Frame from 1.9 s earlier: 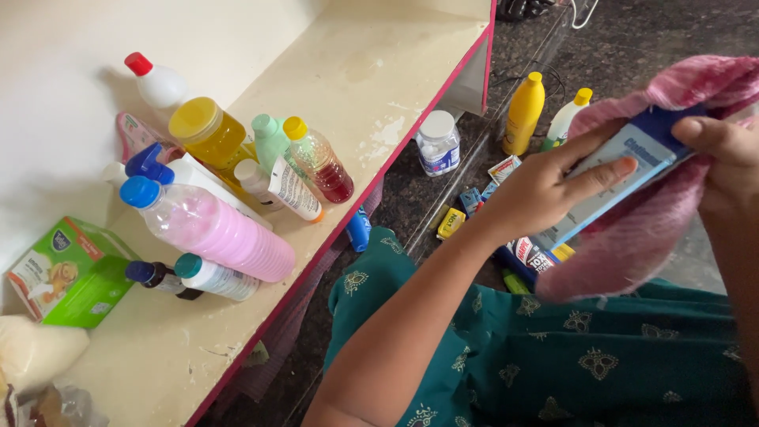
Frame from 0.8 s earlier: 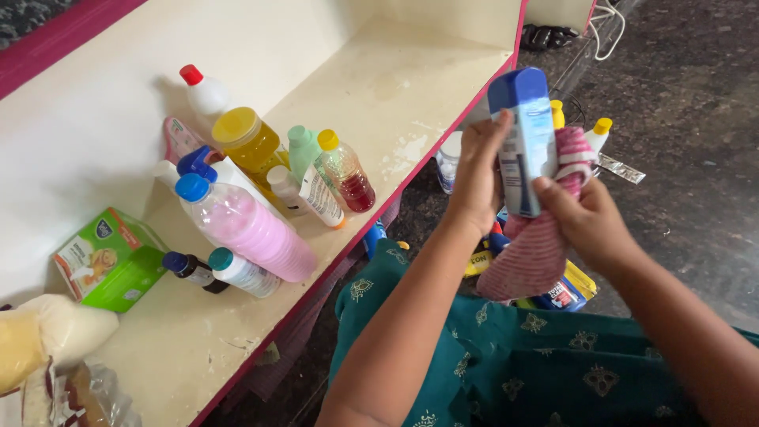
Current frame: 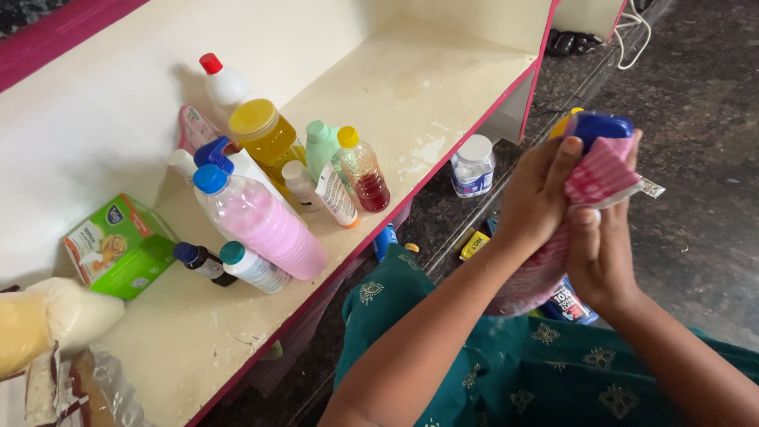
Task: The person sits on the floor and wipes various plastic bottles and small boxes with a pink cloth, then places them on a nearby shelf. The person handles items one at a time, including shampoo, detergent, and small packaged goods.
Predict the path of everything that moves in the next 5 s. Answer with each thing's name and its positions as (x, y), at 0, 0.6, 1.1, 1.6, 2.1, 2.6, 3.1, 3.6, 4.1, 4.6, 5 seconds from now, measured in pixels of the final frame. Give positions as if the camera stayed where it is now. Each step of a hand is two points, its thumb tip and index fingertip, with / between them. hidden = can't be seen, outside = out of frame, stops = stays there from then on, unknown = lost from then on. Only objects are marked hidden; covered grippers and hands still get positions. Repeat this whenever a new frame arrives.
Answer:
pink cloth: (569, 219) (566, 268) (610, 295) (617, 266) (595, 256) (554, 263) (561, 273) (586, 273) (663, 260) (625, 238) (598, 236)
light blue bottle with dark blue cap: (593, 154) (577, 160) (647, 188) (608, 158) (267, 278) (126, 225) (194, 218) (201, 213) stops
small lime green bottle: (534, 309) (534, 309) (534, 309) (534, 309) (534, 309) (534, 309) (534, 309) (534, 309) (534, 309) (534, 309) (524, 294)
left hand: (569, 146)/(577, 162) (596, 163)/(565, 141) (659, 209)/(615, 168) (636, 199)/(589, 142) (321, 305)/(184, 260) (150, 225)/(73, 208) (200, 214)/(159, 196) (200, 210)/(159, 195) (586, 202)/(580, 193) (521, 281)/(515, 279) (547, 329)/(506, 305)
right hand: (587, 208)/(581, 167) (625, 186)/(584, 190) (613, 172)/(573, 175) (615, 175)/(589, 174) (560, 223)/(568, 216) (553, 234)/(551, 209) (553, 213)/(552, 225) (578, 215)/(578, 215) (645, 215)/(650, 192) (627, 217)/(645, 197) (610, 225)/(624, 207)

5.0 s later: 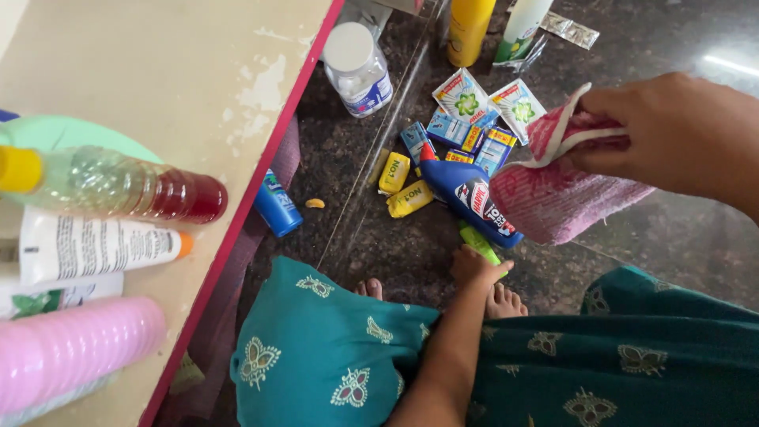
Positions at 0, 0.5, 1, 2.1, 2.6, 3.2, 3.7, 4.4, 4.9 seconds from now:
pink cloth: (560, 184) (556, 192) (597, 134) (559, 98) (566, 94) (602, 70) (527, 137) (531, 118) (581, 151)
small lime green bottle: (479, 244) (456, 234) (492, 89) (630, 87) (565, 37) (559, 71) (461, 39) (446, 50) (546, 40)
left hand: (512, 265)/(463, 248) (468, 245)/(443, 239) (506, 139)/(459, 96) (571, 162)/(621, 76) (526, 123)/(520, 65) (560, 130)/(573, 72) (457, 64)/(454, 34) (440, 52)/(470, 30) (536, 74)/(561, 34)
right hand: (575, 166)/(590, 128) (556, 175)/(569, 138) (621, 77)/(682, 22) outside/(692, 10) (542, 98)/(581, 46) (664, 2)/(624, 30) (519, 142)/(568, 77) (512, 180)/(530, 92) (576, 127)/outside

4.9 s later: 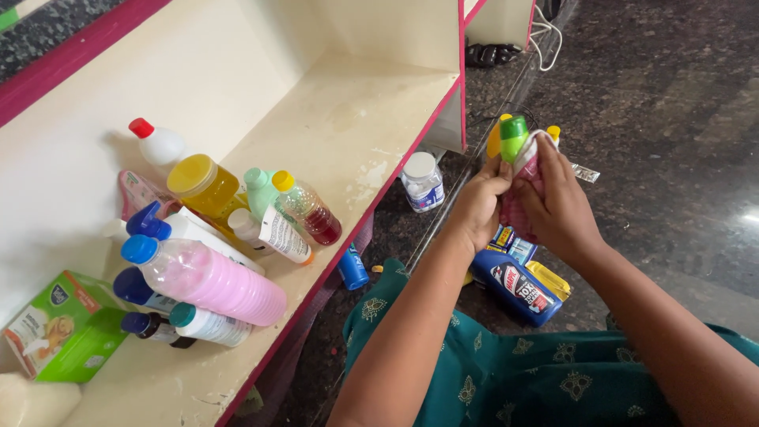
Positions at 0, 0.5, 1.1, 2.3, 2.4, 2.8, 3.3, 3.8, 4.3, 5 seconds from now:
pink cloth: (524, 190) (522, 194) (557, 209) (542, 215) (540, 221) (543, 223) (546, 224) (580, 236) (554, 227) (557, 229)
small lime green bottle: (514, 148) (507, 150) (527, 190) (302, 236) (305, 248) (308, 271) (312, 274) (273, 253) stops
blue Harpic bottle with red cap: (516, 286) (516, 286) (516, 286) (516, 286) (516, 286) (516, 286) (516, 286) (516, 286) (516, 286) (491, 262)
left hand: (507, 161)/(522, 147) (493, 152)/(516, 147) (534, 192)/(530, 189) (286, 236)/(290, 225) (284, 240)/(285, 232) (280, 244)/(270, 233) (275, 237)/(269, 228) (493, 225)/(490, 221) (519, 267)/(501, 264) (510, 282)/(493, 291)
right hand: (520, 179)/(541, 132) (535, 158)/(542, 150) (553, 154)/(542, 159) (538, 155)/(533, 178) (538, 155)/(532, 178) (540, 155)/(538, 178) (543, 154)/(544, 180) (544, 169)/(560, 171) (537, 171)/(554, 172) (529, 194)/(544, 194)

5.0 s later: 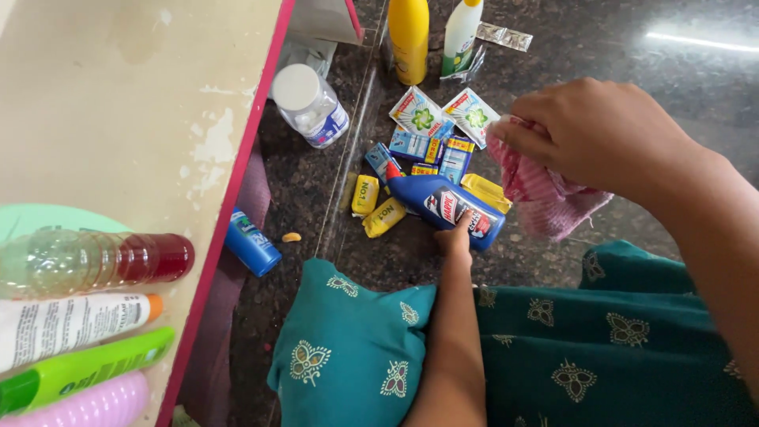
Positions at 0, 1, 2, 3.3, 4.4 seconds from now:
pink cloth: (548, 184) (545, 74) (626, 168) (487, 182) (508, 267)
blue Harpic bottle with red cap: (448, 206) (472, 112) (708, 340) (262, 133) (449, 124)
left hand: (471, 214)/(453, 225) (477, 132)/(454, 119) (566, 245)/(509, 145) (365, 53)/(311, 43) (407, 37)/(424, 17)
right hand: (500, 136)/(518, 125) outside outside (435, 218)/(480, 105) (498, 156)/(501, 115)

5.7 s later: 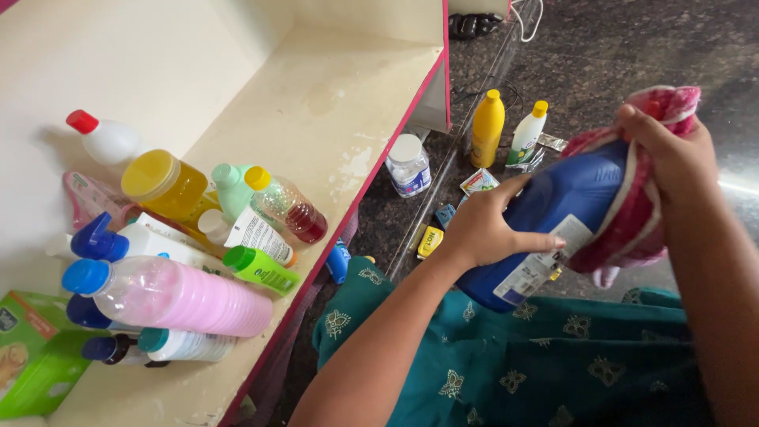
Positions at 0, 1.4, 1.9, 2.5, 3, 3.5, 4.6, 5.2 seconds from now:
pink cloth: (640, 184) (598, 164) (555, 219) (580, 231) (652, 130) (577, 204) (503, 275) (516, 275)
blue Harpic bottle with red cap: (555, 223) (559, 170) (535, 145) (560, 168) (598, 222) (532, 163) (494, 135) (502, 162)
left hand: (557, 250)/(537, 177) (573, 205)/(531, 153) (531, 186)/(490, 126) (559, 214)/(522, 144) (578, 240)/(573, 207) (529, 165)/(520, 150) (481, 138)/(468, 118) (515, 198)/(480, 151)
right hand: (623, 117)/(637, 113) (620, 107)/(607, 86) (562, 163)/(576, 123) (630, 142)/(602, 130) (687, 110)/(647, 95) (575, 149)/(556, 136) (538, 181)/(503, 180) (549, 180)/(531, 185)

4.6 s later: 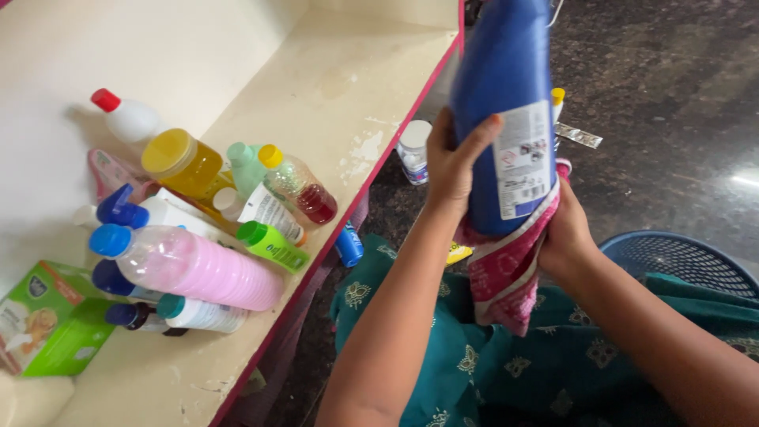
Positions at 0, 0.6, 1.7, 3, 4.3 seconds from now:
pink cloth: (512, 263) (526, 264) (530, 214) (538, 208) (566, 200)
blue Harpic bottle with red cap: (508, 119) (513, 148) (321, 72) (288, 82) (290, 98)
left hand: (494, 122)/(482, 102) (528, 183)/(493, 136) (338, 81)/(277, 63) (317, 103)/(267, 106) (360, 86)/(321, 99)
right hand: (552, 169)/(516, 167) (564, 168)/(545, 173) (542, 158)/(540, 148) (552, 154)/(545, 151) (593, 142)/(579, 140)

